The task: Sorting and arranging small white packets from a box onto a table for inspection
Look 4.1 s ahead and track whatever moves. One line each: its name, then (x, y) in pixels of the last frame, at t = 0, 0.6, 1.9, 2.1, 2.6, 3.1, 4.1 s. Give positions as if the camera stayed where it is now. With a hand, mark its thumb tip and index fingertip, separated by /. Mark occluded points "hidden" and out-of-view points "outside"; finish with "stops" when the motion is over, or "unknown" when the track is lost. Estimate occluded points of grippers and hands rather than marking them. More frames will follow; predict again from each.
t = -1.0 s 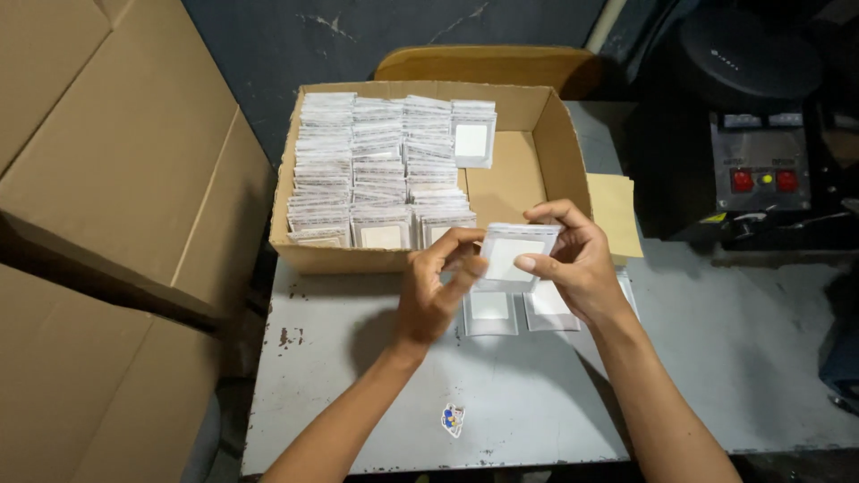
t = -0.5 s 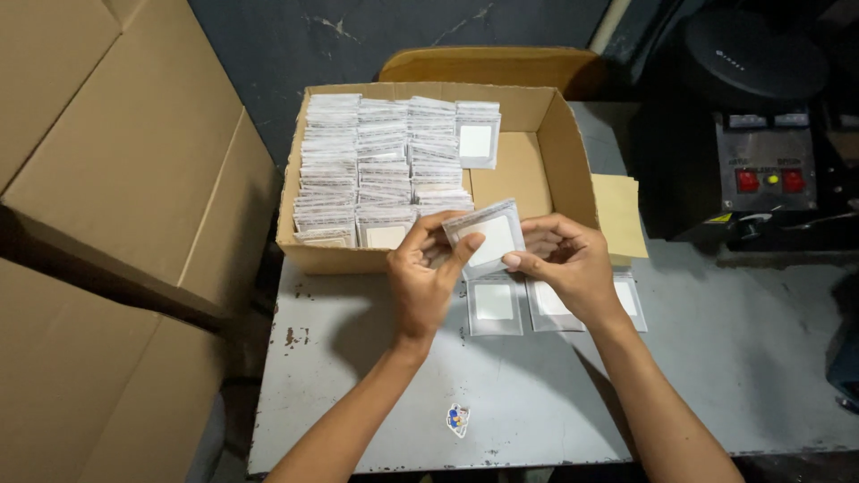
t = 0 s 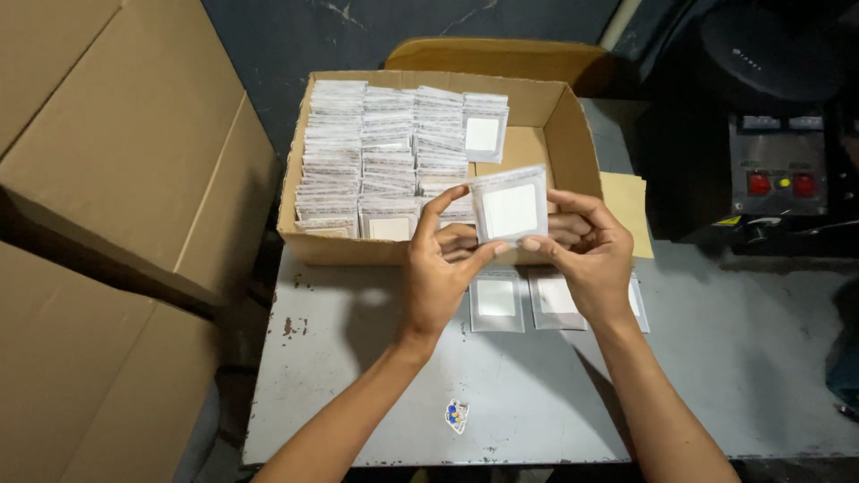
small stack of white packets: (510, 208) (503, 242) (511, 270) (509, 264) (513, 263) (514, 242) (501, 233)
left hand: (503, 247)/(463, 188) (502, 236)/(489, 213) (506, 251)/(488, 207) (497, 235)/(487, 216) (508, 245)/(487, 211) (503, 244)/(480, 203) (497, 238)/(452, 180)
right hand: (525, 239)/(553, 194) (520, 250)/(529, 220) (527, 249)/(539, 201) (526, 238)/(543, 200) (531, 229)/(553, 194) (532, 229)/(559, 187) (513, 247)/(526, 217)

